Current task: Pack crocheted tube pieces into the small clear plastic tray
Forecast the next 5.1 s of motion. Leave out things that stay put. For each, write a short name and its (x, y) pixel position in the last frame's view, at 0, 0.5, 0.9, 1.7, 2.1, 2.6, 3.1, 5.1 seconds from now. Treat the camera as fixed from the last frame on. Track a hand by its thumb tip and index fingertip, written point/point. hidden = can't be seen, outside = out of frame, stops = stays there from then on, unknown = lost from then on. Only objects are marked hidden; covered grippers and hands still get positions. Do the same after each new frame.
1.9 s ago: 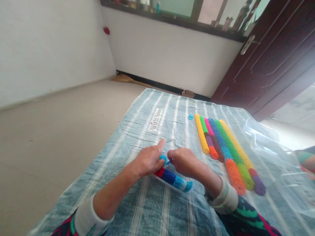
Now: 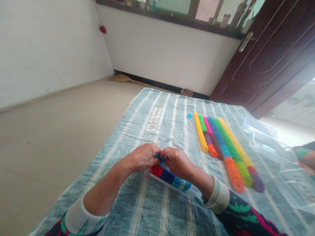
left hand: (157, 162)/(158, 164) (159, 163)/(161, 161) (160, 164)/(162, 161) (161, 162)/(165, 160) (158, 164)/(162, 160) (156, 166)/(159, 163) stops
right hand: (167, 160)/(161, 162) (166, 159)/(160, 158) (166, 160)/(160, 158) (163, 161)/(158, 145) (173, 141)/(169, 141) (185, 118)/(186, 115) (184, 116)/(184, 113) unknown

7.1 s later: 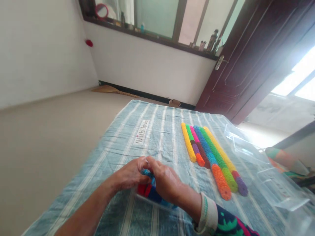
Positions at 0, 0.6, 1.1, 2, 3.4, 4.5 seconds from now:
yellow crocheted tube piece: (192, 157) (192, 157) (192, 157) (192, 157) (192, 155) (160, 183)
left hand: (150, 182)/(160, 175) (155, 177)/(158, 172) (153, 179)/(157, 173) (151, 181)/(154, 178) (151, 181)/(153, 178) (152, 184)/(157, 181)
right hand: (153, 178)/(144, 165) (152, 177)/(143, 166) (153, 177)/(144, 167) (197, 158)/(191, 154) (196, 155)/(191, 152) (165, 181)/(160, 187)

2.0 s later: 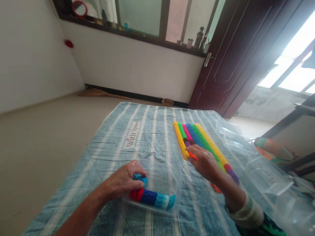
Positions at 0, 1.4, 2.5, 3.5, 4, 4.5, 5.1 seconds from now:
yellow crocheted tube piece: (186, 155) (186, 154) (152, 187) (149, 186) (149, 186) (150, 186) (148, 183)
left hand: (142, 186)/(146, 183) (142, 186)/(145, 183) (144, 189)/(149, 185) (145, 190)/(148, 185) (141, 190)/(148, 182) (143, 187)/(148, 183) (142, 183)/(146, 177)
right hand: (189, 157)/(183, 153) (189, 153)/(184, 151) (158, 185)/(153, 191) (156, 184)/(141, 177) (155, 182)/(142, 177) (156, 180)/(144, 177) (190, 184)/(184, 182)

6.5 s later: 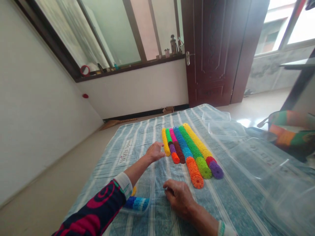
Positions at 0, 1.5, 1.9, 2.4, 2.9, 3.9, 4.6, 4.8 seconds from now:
yellow crocheted tube piece: (167, 153) (167, 150) (165, 150) (146, 168) (141, 185) hidden (141, 191) (141, 190)
left hand: (164, 155)/(164, 147) (166, 154)/(166, 150) (165, 154)/(165, 150) (149, 172)/(147, 165) (145, 189)/(143, 175) (137, 190)/(137, 181) (122, 185)/(123, 181) (120, 184)/(123, 181)
right hand: (168, 192)/(162, 191) (169, 193)/(162, 191) (169, 192)/(162, 191) (169, 193)/(165, 192) (151, 201)/(147, 196) (140, 188)/(137, 187) (142, 195)/(141, 193) (142, 195)/(142, 193)

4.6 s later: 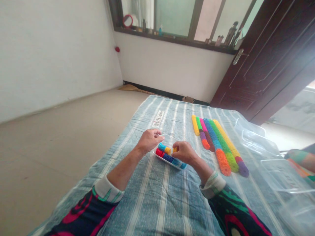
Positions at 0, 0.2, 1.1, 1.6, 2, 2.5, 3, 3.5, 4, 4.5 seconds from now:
left hand: (165, 139)/(163, 137) (160, 138)/(160, 137) (161, 147)/(164, 149) (161, 147)/(164, 150) (161, 147)/(163, 149) stops
right hand: (174, 154)/(172, 152) (173, 154)/(172, 153) (173, 157)/(171, 155) (178, 155)/(170, 152) (181, 154)/(170, 151) (179, 152)/(171, 151) (178, 150)/(173, 149) (179, 150)/(173, 149) (177, 150)/(171, 149) (187, 143)/(182, 143)

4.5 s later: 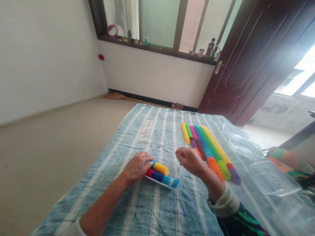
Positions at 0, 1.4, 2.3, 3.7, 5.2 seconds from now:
yellow crocheted tube piece: (188, 141) (187, 138) (179, 140) (155, 159) (155, 158)
left hand: (151, 163)/(155, 163) (153, 145)/(155, 145) (155, 147)/(156, 147) stops
right hand: (179, 156)/(174, 157) (189, 142)/(185, 137) (181, 141)/(179, 143) (159, 157)/(154, 160) (188, 138)/(184, 131)

